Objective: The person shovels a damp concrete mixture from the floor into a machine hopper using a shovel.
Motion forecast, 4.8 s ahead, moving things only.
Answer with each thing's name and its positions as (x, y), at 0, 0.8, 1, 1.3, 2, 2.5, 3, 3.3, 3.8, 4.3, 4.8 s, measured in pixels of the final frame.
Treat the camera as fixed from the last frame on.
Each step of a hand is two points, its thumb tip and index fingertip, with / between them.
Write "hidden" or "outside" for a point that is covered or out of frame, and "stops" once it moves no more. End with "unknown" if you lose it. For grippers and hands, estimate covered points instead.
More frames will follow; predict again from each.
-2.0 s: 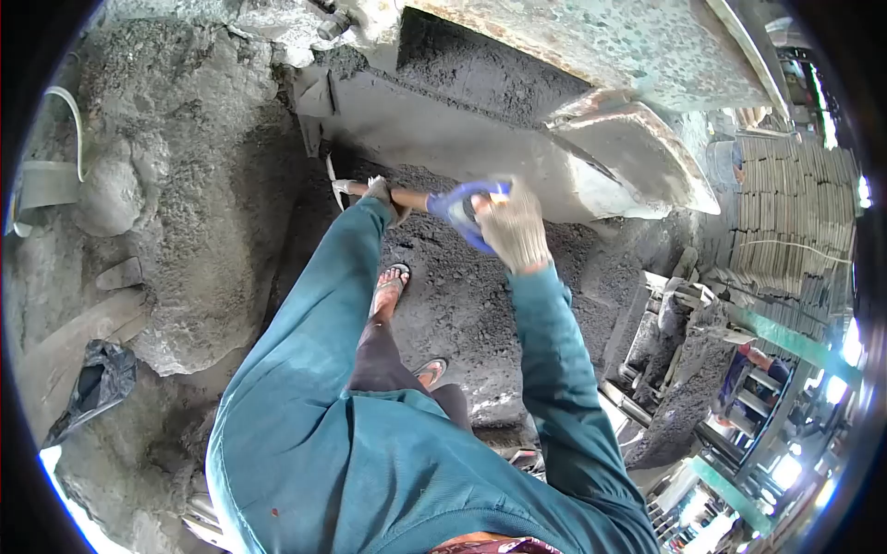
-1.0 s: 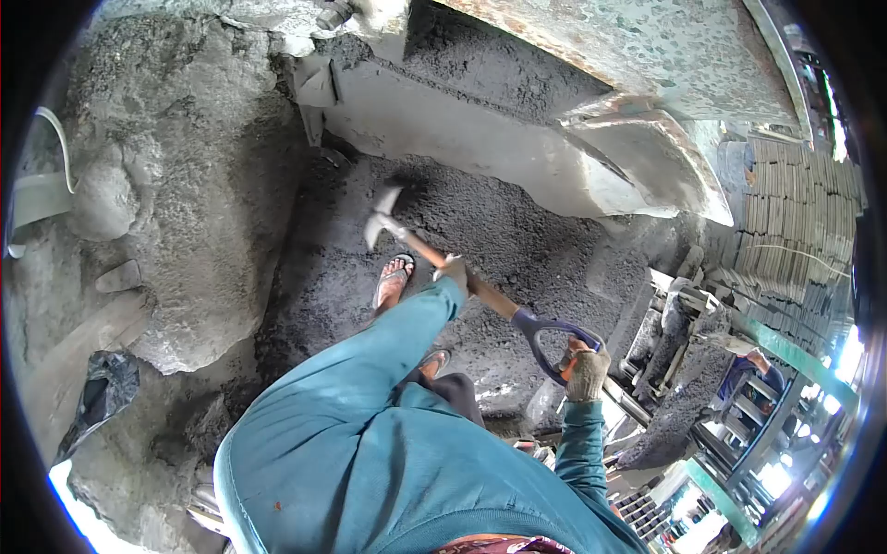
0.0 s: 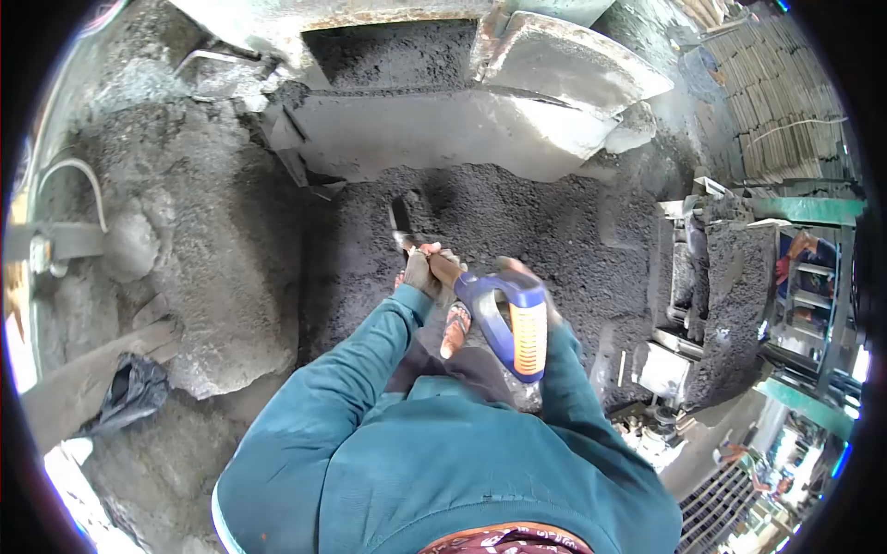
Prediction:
shovel with wooden shaft and blue D-grip: (443, 269) (361, 376) (367, 364) (383, 306) (493, 319) (404, 343) (411, 295) (448, 303) (498, 338) (406, 344) (479, 326)
left hand: (435, 244)/(438, 254) (306, 474)/(325, 470) (334, 478)/(349, 465) (351, 389)/(363, 386) (368, 354)/(379, 358) (320, 422)/(333, 423) (361, 364)/(362, 362) (338, 378)/(355, 376) (337, 383)/(355, 399) (335, 413)/(345, 414) (367, 393)/(383, 394)
right hand: (515, 264)/(498, 264) (365, 343)/(366, 345) (365, 379)/(365, 382) (379, 286)/(380, 289) (520, 294)/(522, 292) (396, 331)/(398, 331) (412, 272)/(413, 277) (442, 296)/(446, 296) (499, 325)/(503, 322) (402, 334)/(402, 336) (475, 319)/(480, 319)

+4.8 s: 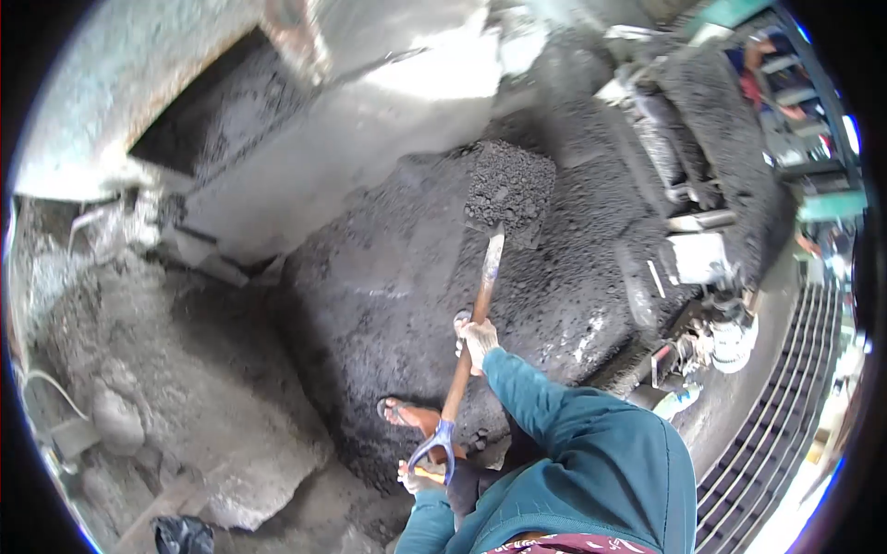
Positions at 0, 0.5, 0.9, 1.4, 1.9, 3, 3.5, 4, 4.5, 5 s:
shovel with wooden shaft and blue D-grip: (474, 330) (552, 390) (418, 477) (487, 325) (488, 404) (352, 521) (378, 348) (330, 251) (398, 180) (466, 247)
left hand: (400, 456)/(416, 449) (370, 493)/(406, 493) outside (452, 427)/(446, 421) (445, 524)/(461, 511) outside (332, 331)/(330, 335) (355, 233)/(358, 237) (438, 179)/(440, 183) (418, 231)/(423, 238)
right hand: (462, 327)/(467, 324) (573, 334)/(575, 326) (406, 480)/(407, 482) (477, 306)/(478, 307) (475, 387)/(477, 385) (356, 426)/(363, 428) (558, 359)/(517, 292) (406, 221)/(410, 209) (504, 132)/(511, 125) (639, 267)/(641, 231)

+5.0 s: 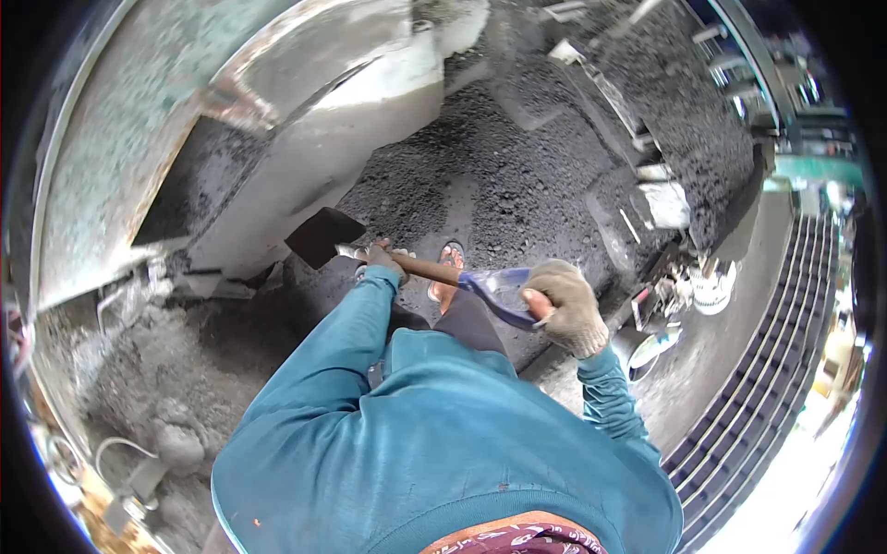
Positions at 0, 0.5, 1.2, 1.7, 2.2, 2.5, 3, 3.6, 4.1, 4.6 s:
shovel with wooden shaft and blue D-grip: (416, 266) (485, 303) (457, 273) (436, 265) (714, 297) (707, 292) (488, 315) (498, 239) (442, 306) (510, 286)
left hand: (385, 240)/(390, 245) (491, 290)/(491, 296) (456, 253)/(454, 255) (461, 276)/(458, 277) (731, 281)/(722, 287) (742, 258)/(735, 270) (503, 297)/(502, 309) (492, 224)/(493, 228) (456, 311)/(454, 317) (547, 309)/(542, 316)
right hand: (535, 289)/(537, 261) (552, 413)/(555, 411) (507, 344)/(511, 341) (470, 409)/(473, 409) (589, 460)/(594, 465) (576, 427)/(593, 435) (519, 421)/(520, 420) (550, 299)/(549, 301) (480, 420)/(482, 420) (503, 408)/(504, 409)

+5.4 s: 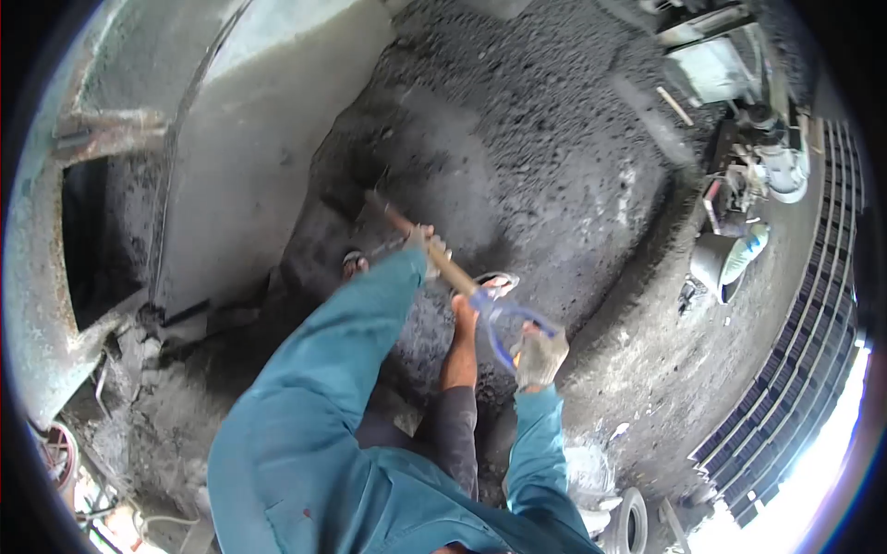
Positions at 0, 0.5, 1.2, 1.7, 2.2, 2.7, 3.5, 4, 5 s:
shovel with wooden shaft and blue D-grip: (441, 263) (476, 220) (479, 194) (471, 201) (638, 227) (774, 180) hidden (846, 257) (764, 297)
left hand: (428, 228)/(430, 237) (539, 248)/(533, 255) (468, 179)/(473, 186) (535, 261)/(528, 266) (762, 250)/(736, 245) unknown
right hand: (530, 332)/(536, 329) (556, 380)/(557, 378) (581, 263)/(584, 261) (550, 403)/(549, 402) (526, 469)/(547, 457) (629, 514)/(631, 495) (759, 499)/(770, 466) outside/(673, 537) (583, 524)/(587, 515)

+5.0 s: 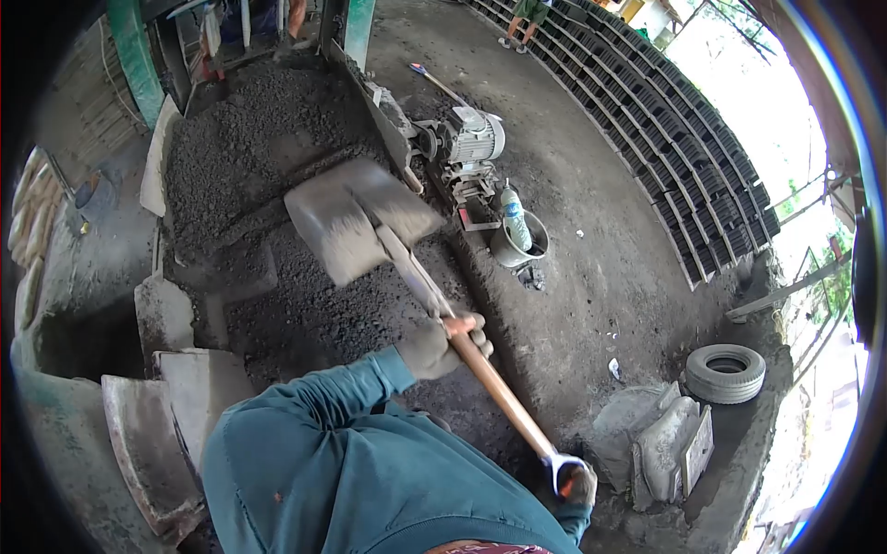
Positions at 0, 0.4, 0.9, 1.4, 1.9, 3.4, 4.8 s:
shovel with wooden shaft and blue D-grip: (450, 330) (417, 273) (426, 260) (206, 161) (326, 191) (268, 300) (345, 304)
left hand: (468, 315)/(474, 321) (411, 236)/(421, 247) (380, 218)/(441, 226) (217, 170)/(259, 154) (287, 150)/(291, 162) (258, 301)/(259, 302) (350, 304)/(354, 307)
right hand: (569, 465)/(566, 460) (558, 444)/(565, 431) (782, 357)/(810, 335) unknown

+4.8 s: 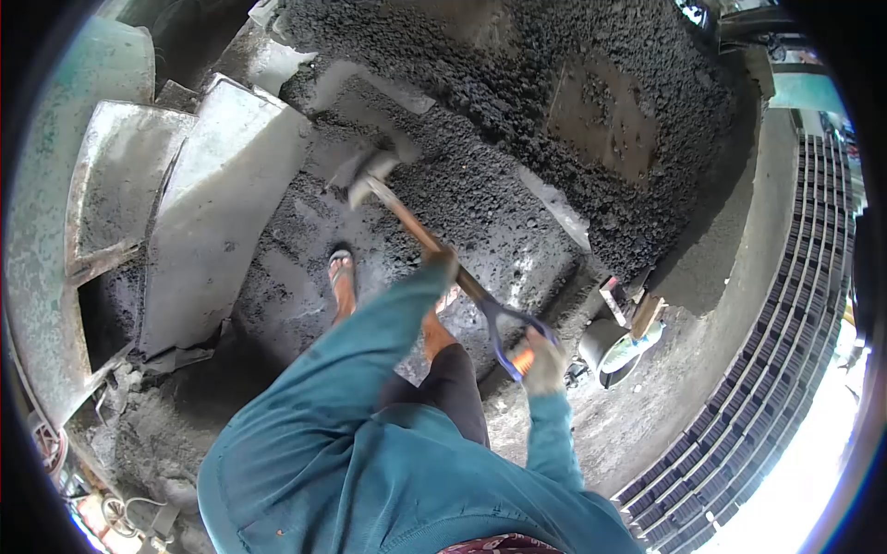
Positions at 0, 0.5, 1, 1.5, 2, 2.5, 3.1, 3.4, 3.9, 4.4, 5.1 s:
shovel with wooden shaft and blue D-grip: (439, 253) (376, 199) (383, 292) (449, 297) (484, 168) (496, 284) (330, 365) (327, 382) (350, 300) (322, 347) (367, 431)
left hand: (447, 241)/(447, 247) (381, 181)/(386, 194) (405, 294)/(408, 294) (471, 303)/(473, 304) (487, 130)/(481, 135) (509, 295)/(507, 299) (343, 294)/(341, 312) (335, 357)/(332, 378) (378, 271)/(368, 278) (343, 340)/(332, 349) (388, 440)/(376, 446)
right hand: (535, 331)/(533, 332) (448, 297)/(449, 289) (484, 370)/(485, 375) (539, 403)/(538, 411) (524, 228)/(519, 235) (537, 423)/(550, 412) (343, 489)/(366, 483) (305, 482)/(306, 481) (314, 376)/(317, 379) (287, 446)/(288, 444) (340, 487)/(344, 484)

